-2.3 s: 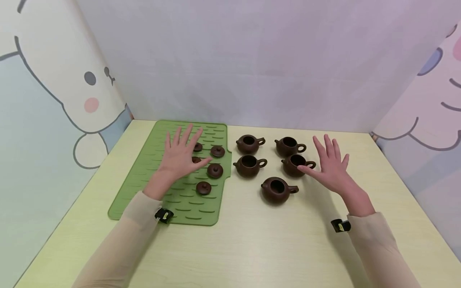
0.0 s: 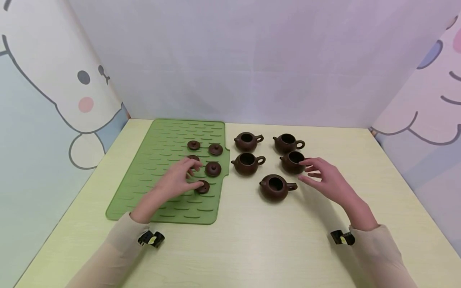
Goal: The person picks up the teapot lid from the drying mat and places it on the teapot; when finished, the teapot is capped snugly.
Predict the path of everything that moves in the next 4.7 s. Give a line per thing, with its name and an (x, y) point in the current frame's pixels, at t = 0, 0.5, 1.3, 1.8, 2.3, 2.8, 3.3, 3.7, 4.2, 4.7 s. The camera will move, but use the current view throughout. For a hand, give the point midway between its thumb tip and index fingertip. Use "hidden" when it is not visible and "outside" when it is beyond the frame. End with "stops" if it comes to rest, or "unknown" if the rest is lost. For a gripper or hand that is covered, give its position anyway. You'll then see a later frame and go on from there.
brown clay teapot lid: (203, 187) (203, 187) (204, 187) (205, 186) (210, 183) (219, 181) (229, 179) (237, 179) (247, 178) (259, 177)
left hand: (201, 176) (202, 182) (201, 185) (204, 184) (209, 182) (218, 180) (229, 178) (237, 177) (248, 176) (260, 175)
right hand: (302, 172) (298, 179) (294, 188) stops

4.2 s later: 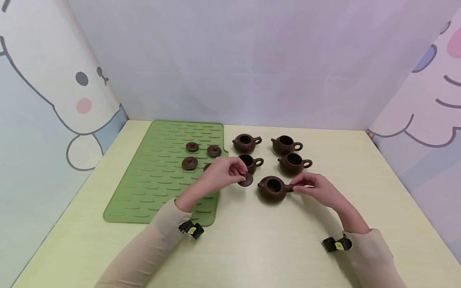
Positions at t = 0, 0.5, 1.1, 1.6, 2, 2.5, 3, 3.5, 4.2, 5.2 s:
brown clay teapot lid: (246, 179) (257, 179) (271, 181) (275, 185) stops
left hand: (246, 178) (258, 177) (272, 179) (277, 183) (278, 184) (278, 184) (277, 185) (276, 182) (269, 172) (244, 159)

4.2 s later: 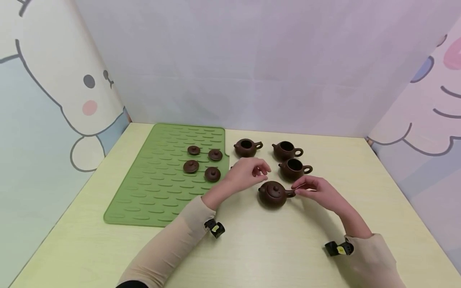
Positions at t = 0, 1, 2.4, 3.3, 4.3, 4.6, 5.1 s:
left hand: (269, 176) (245, 162) (223, 164) (217, 169) (213, 172) stops
right hand: (296, 192) (303, 183) (313, 166) (316, 167) (312, 166) (310, 166) (308, 167)

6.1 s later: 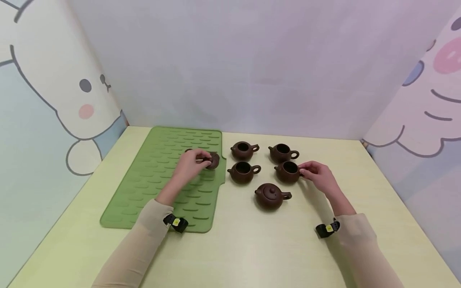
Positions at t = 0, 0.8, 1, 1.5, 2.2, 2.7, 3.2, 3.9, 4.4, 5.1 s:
brown clay teapot lid: (212, 162) (221, 156) (226, 156) (239, 157) (255, 157) (264, 160) (277, 163) (287, 165) (290, 166) (291, 169)
left hand: (210, 160) (220, 154) (225, 154) (238, 155) (255, 155) (265, 157) (279, 161) (289, 162) (293, 162) (294, 166)

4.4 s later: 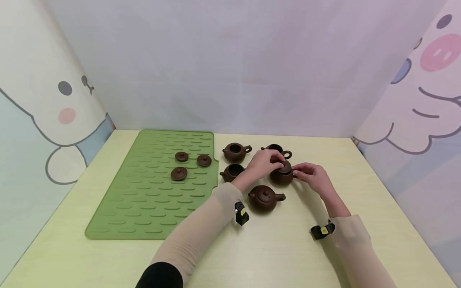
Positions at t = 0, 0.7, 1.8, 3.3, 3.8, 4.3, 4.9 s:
left hand: (286, 163) (287, 166) (269, 155) (206, 156) (190, 159) (183, 162) (180, 166)
right hand: (296, 171) (295, 171) (298, 164) (267, 159) (260, 160) (255, 162) (249, 167)

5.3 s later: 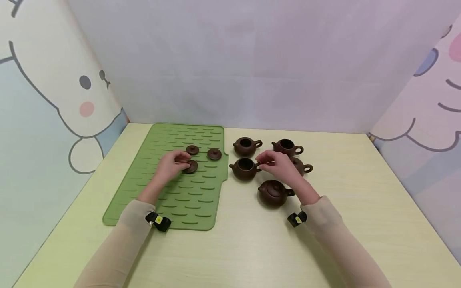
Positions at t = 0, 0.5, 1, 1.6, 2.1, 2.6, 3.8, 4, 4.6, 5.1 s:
brown clay teapot lid: (190, 166) (190, 166) (194, 162) (202, 159) (212, 157) (225, 157) (243, 161) stops
left hand: (188, 162) (188, 163) (192, 158) (201, 155) (212, 153) (225, 153) (243, 157) (245, 158) (246, 160) (235, 151)
right hand: (258, 164) (256, 169) (256, 169) (256, 169) (256, 168) (256, 168) (256, 168) (256, 168) (274, 150) (298, 140)

